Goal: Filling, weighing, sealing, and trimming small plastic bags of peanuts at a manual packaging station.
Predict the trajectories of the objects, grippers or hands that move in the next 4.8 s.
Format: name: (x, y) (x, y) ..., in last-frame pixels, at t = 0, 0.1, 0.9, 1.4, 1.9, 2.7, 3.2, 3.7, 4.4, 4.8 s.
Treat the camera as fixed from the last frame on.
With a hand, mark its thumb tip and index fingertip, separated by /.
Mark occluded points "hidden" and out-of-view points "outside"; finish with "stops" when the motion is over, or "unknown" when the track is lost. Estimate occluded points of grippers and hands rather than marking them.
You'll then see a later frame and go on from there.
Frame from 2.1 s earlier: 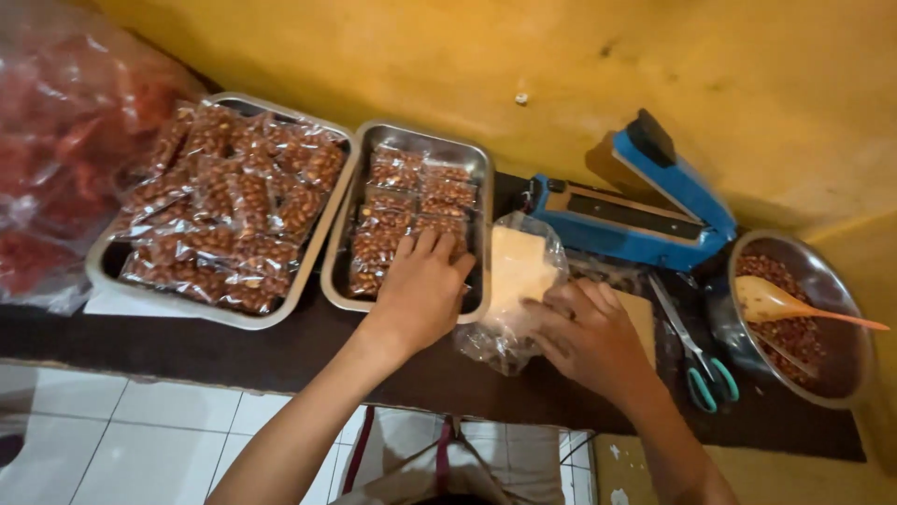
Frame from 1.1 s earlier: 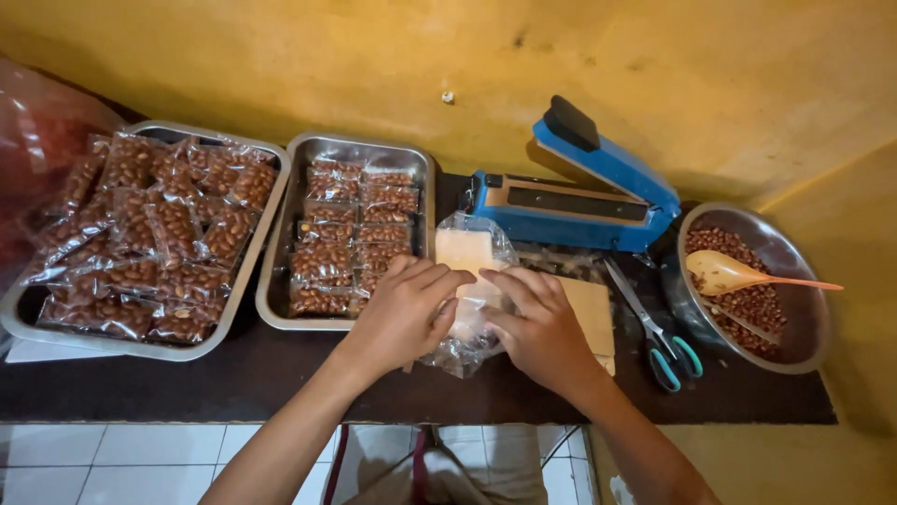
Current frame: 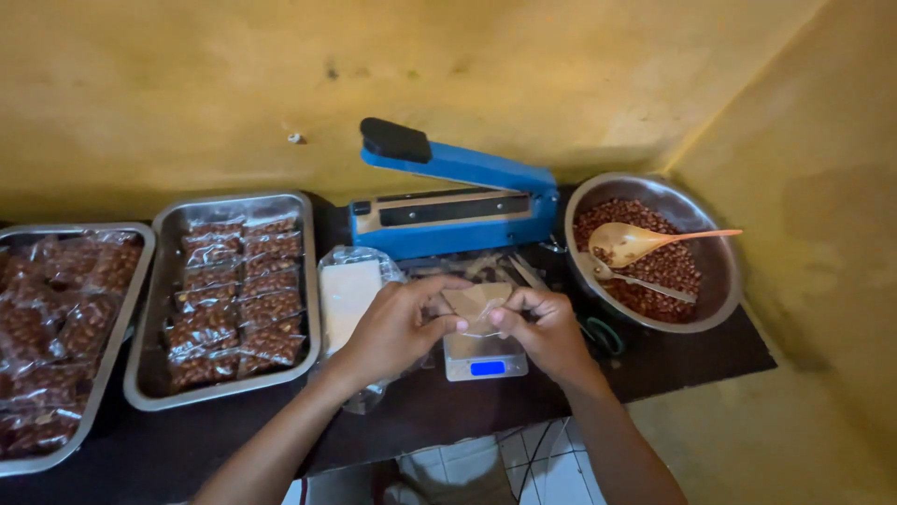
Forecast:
small clear plastic bag: (476, 307) (486, 311) (473, 315) (458, 332) (533, 313) (661, 233) (654, 231) (651, 228) (566, 271) (493, 303)
small metal spoon: (638, 282) (638, 282) (638, 282) (638, 282) (618, 277) (636, 280) (716, 261) (715, 217) (612, 279) (612, 279)
left hand: (461, 322)/(473, 286) (467, 320)/(481, 278) (474, 338)/(473, 292) (465, 347)/(460, 351) (514, 314)/(520, 310) (631, 242)/(631, 238) (630, 239)/(635, 233) (648, 232)/(645, 229) (559, 241)/(574, 248) (478, 295)/(492, 274)
right hand: (488, 310)/(495, 325) (496, 312)/(507, 330) (467, 323)/(461, 326) (459, 331)/(473, 349) (637, 256)/(637, 256) (652, 282)/(650, 283) (739, 275)/(728, 270) (733, 256)/(722, 248) (593, 272)/(595, 241) (517, 307)/(522, 276)

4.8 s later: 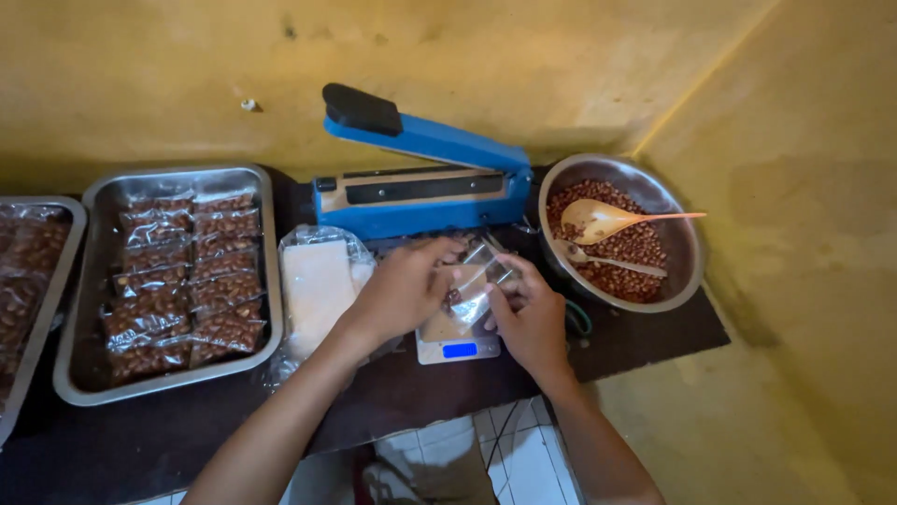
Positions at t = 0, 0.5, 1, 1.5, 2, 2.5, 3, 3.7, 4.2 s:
small clear plastic bag: (469, 285) (460, 292) stops
small metal spoon: (608, 261) (608, 261) (603, 265) (630, 255) (626, 257) (526, 281) (490, 283) (518, 267) (571, 258)
left hand: (453, 276)/(468, 255) (469, 299)/(475, 244) (599, 279)/(594, 257) (587, 287)/(594, 252) (515, 269)/(541, 247) (433, 319)/(453, 282) (430, 326)/(451, 285) (429, 322)/(450, 286) (425, 332)/(427, 336)
right hand: (492, 289)/(497, 257) (599, 257)/(593, 256) (603, 265)/(598, 261) (613, 267)/(605, 263) (614, 277)/(611, 273) (544, 292)/(546, 296) (519, 292)/(518, 287) (539, 278)/(543, 276) (598, 258)/(593, 252)

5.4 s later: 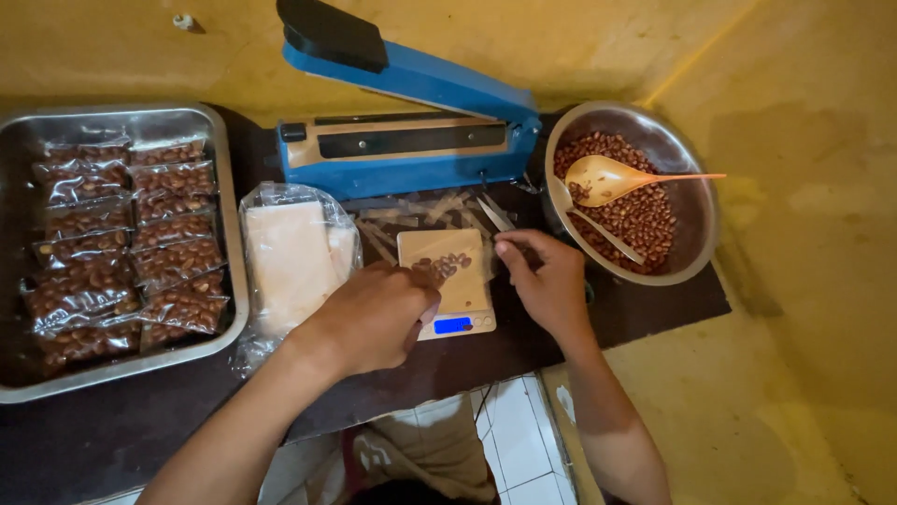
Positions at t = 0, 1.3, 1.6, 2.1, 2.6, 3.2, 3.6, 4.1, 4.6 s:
small clear plastic bag: (448, 265) (461, 263) (463, 262) (453, 267) (447, 276) (443, 295) (522, 258) (455, 268) (461, 267)
left hand: (414, 324)/(418, 322) (434, 304)/(443, 271) (444, 297)/(436, 279) (435, 306)/(442, 249) (421, 260)/(433, 201) (407, 256)/(432, 225) (403, 253)/(434, 224) (400, 255)/(428, 227) (438, 277)/(451, 247)
right hand: (501, 245)/(496, 239) (503, 248)/(492, 249) (538, 266)/(524, 260) (509, 273)/(501, 262) (481, 250)/(480, 256) (494, 276)/(486, 285) (557, 247)/(548, 250) (516, 256)/(507, 254) (528, 250)/(504, 234)

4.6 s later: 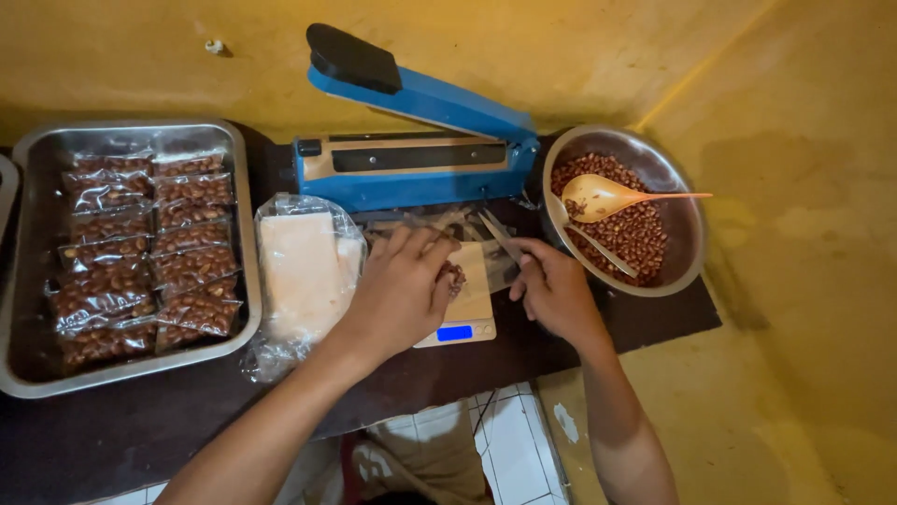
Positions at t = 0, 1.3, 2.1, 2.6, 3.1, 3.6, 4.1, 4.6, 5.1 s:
small clear plastic bag: (465, 274) (468, 262) hidden hidden hidden (446, 279) (455, 272) (470, 273) (448, 291)
small metal spoon: (589, 240) (589, 240) (612, 236) (632, 229) (645, 236) (559, 279) (515, 260) (607, 242) (615, 264)
left hand: (444, 282)/(457, 254) (465, 298)/(471, 261) (530, 269)/(542, 238) (518, 272)/(526, 239) (475, 262)/(500, 236) (441, 287)/(457, 257) (444, 302)/(452, 270) (457, 277)/(485, 246) (481, 249)/(483, 243)
right hand: (528, 259)/(506, 244) (596, 251)/(593, 251) (611, 247)/(603, 243) (635, 238)/(624, 241) (650, 250)/(641, 250) (572, 296)/(568, 297) (539, 283)/(542, 281) (621, 259)/(626, 252) (493, 268)/(494, 251)

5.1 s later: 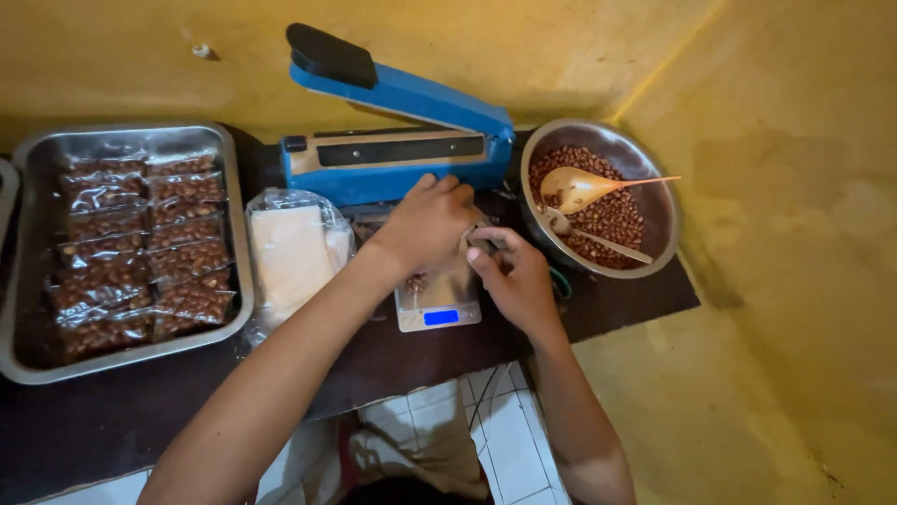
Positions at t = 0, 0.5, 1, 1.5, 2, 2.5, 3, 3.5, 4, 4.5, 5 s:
small clear plastic bag: (432, 278) (447, 268) (432, 259) (431, 236) (435, 239) (438, 264) (457, 251) (443, 263) (423, 220) (412, 214) (395, 198)
left hand: (463, 237)/(464, 231) (433, 266)/(443, 242) (449, 247)/(441, 226) (435, 240)/(434, 233) (424, 234)/(425, 242) (436, 256)/(434, 262) (424, 256)/(427, 212) (438, 254)/(441, 255) (376, 200)/(384, 197) (392, 209)/(394, 216) (378, 197)/(378, 198)
right hand: (473, 253)/(474, 238) (466, 251)/(463, 252) (443, 256)/(447, 238) (439, 243)/(438, 239) (444, 238)/(449, 248) (445, 251)/(448, 261) (466, 253)/(463, 247) (446, 261)/(443, 258) (449, 224)/(450, 226) (432, 223)/(430, 182) (417, 195)/(410, 191)

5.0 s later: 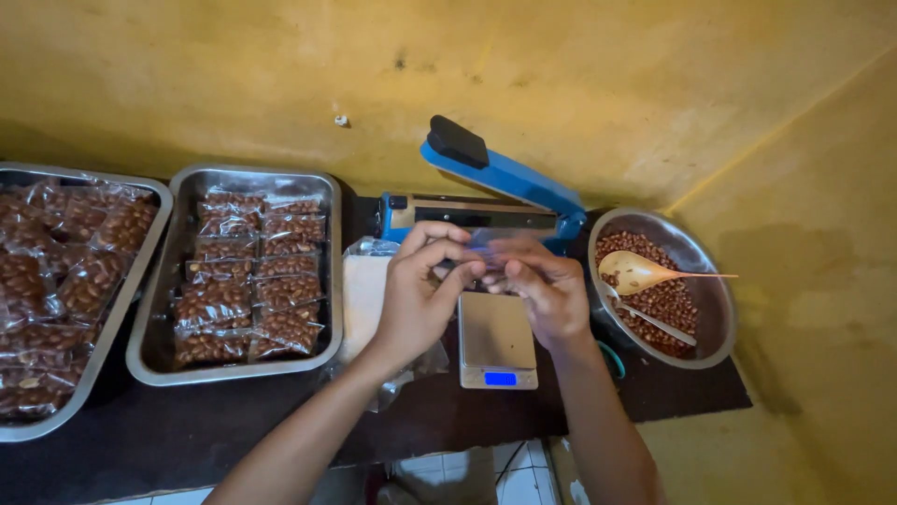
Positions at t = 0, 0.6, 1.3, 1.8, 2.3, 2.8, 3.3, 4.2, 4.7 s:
small clear plastic bag: (489, 262) (454, 247) (459, 258) (459, 266) (462, 268) (462, 275) (499, 311) (526, 324) (534, 329)
left hand: (480, 261)/(479, 262) (439, 254)/(432, 227) (444, 256)/(448, 237) (444, 254)/(448, 251) (452, 256)/(461, 254) (449, 261)/(468, 259) (474, 294)/(468, 306) (513, 335)/(552, 275) (504, 348)/(556, 290)
right hand: (505, 262)/(498, 257) (468, 257)/(467, 247) (481, 261)/(487, 258) (477, 262)/(482, 266) (473, 260)/(474, 263) (468, 264)/(467, 267) (516, 304)/(518, 294) (546, 314)/(551, 328) (564, 322)/(558, 313)

